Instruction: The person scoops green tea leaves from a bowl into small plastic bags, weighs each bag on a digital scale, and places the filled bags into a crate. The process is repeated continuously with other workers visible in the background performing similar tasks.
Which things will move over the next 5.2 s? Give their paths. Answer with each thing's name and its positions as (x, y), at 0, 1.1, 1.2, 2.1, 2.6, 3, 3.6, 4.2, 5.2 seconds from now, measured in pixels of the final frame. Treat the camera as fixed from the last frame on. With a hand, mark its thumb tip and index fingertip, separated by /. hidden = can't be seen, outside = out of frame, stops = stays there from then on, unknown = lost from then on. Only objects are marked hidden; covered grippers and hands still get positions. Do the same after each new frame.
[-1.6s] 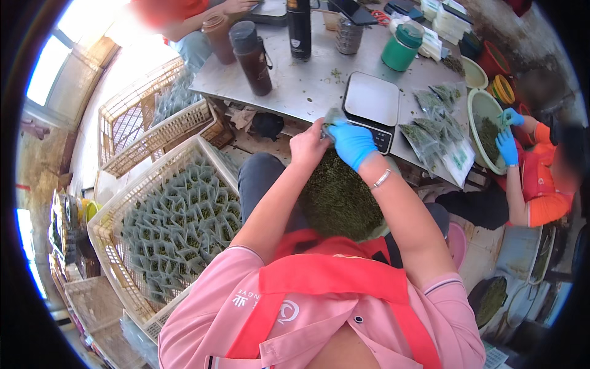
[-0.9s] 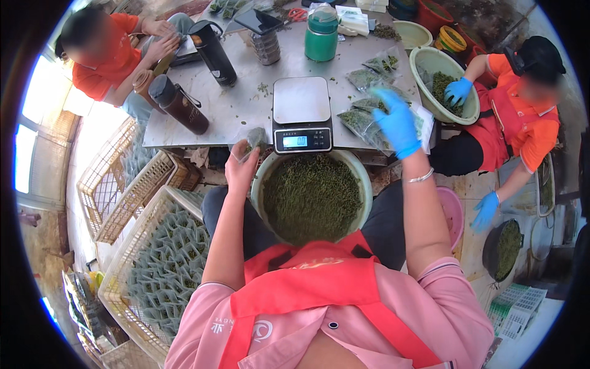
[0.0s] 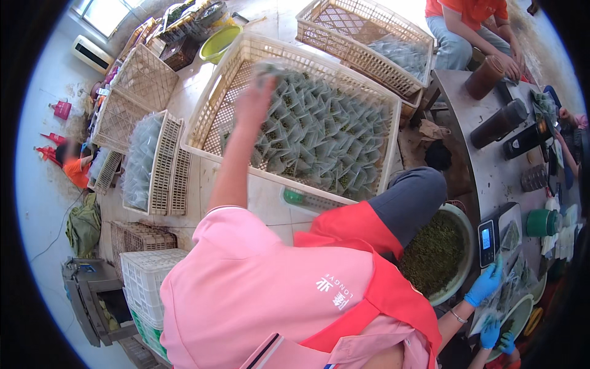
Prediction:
small clump of green leaves: hidden hidden hidden hidden hidden hidden hidden (490, 252) (473, 266)
left hand: (274, 78)/(263, 72) (435, 251)/(448, 242) (436, 259)/(448, 249) (431, 256)/(434, 252) (440, 256)/(450, 247) (441, 260)/(449, 253) (435, 252)/(440, 248) (434, 255)/(438, 252) (472, 254)/(489, 250)
right hand: (493, 264)/(499, 255) (433, 259)/(435, 257) (439, 263)/(442, 260) (481, 254)/(493, 251) (464, 259)/(466, 255) (472, 259)/(480, 255) (488, 253)/(497, 248) (488, 259)/(488, 257) (468, 271)/(470, 268)

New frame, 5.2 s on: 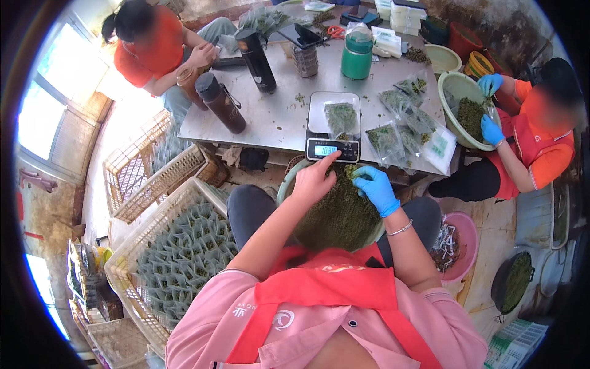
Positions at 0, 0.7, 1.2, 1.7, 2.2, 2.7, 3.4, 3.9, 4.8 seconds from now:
small clump of green leaves: (351, 172) (362, 173) (330, 187) (334, 192) (336, 187) (362, 174) (366, 177) (348, 138) (372, 144)
left hand: (334, 174)/(339, 151) (333, 194)/(331, 191) (329, 195)/(329, 187) (330, 198)/(328, 186) (326, 193)/(326, 189) (335, 188)/(338, 173) (339, 186)/(343, 159) (240, 159)/(236, 156) (224, 163)/(215, 157)
right hand: (354, 179)/(352, 176) (354, 175)/(353, 174) (337, 189)/(335, 184) (340, 188)/(339, 184) (348, 182)/(346, 180) (374, 177)/(372, 176) (378, 180)/(377, 179) (353, 145)/(354, 141) (361, 149)/(367, 136)

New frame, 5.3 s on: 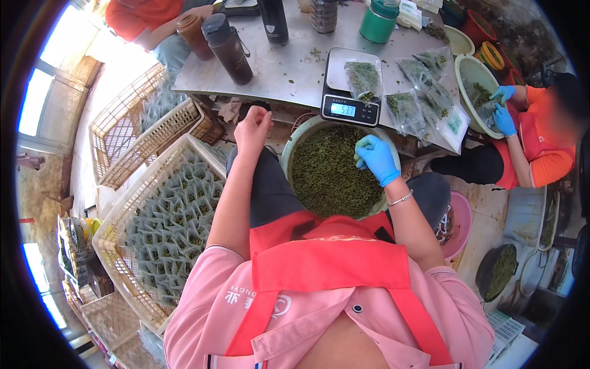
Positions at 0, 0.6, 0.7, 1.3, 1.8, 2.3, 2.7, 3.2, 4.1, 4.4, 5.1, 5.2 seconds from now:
small plastic bag of green leaves: (362, 79) (362, 79) (362, 79) (362, 79) (362, 79) (362, 79) (364, 79) (311, 95) (290, 102) (291, 106) (108, 254) (114, 259)
left hand: (269, 112)/(266, 116) (262, 111)/(257, 106) (279, 118)/(271, 106) (351, 118)/(363, 96) (351, 122)/(365, 103) (290, 109)/(290, 96) (297, 113)/(297, 102) (310, 113)/(299, 95) (294, 106)/(280, 96) (282, 106)/(277, 101) (113, 256)/(108, 259) (121, 260)/(117, 261)
right hand: (358, 148)/(359, 148) (371, 117)/(371, 106) (370, 106)/(374, 98) (365, 98)/(370, 99) (365, 141)/(365, 137) (365, 133)/(365, 122) (364, 111)/(367, 95) (318, 111)/(316, 104) (453, 109)/(456, 92) (455, 86)/(452, 75) (365, 108)/(361, 97) (352, 120)/(346, 110)

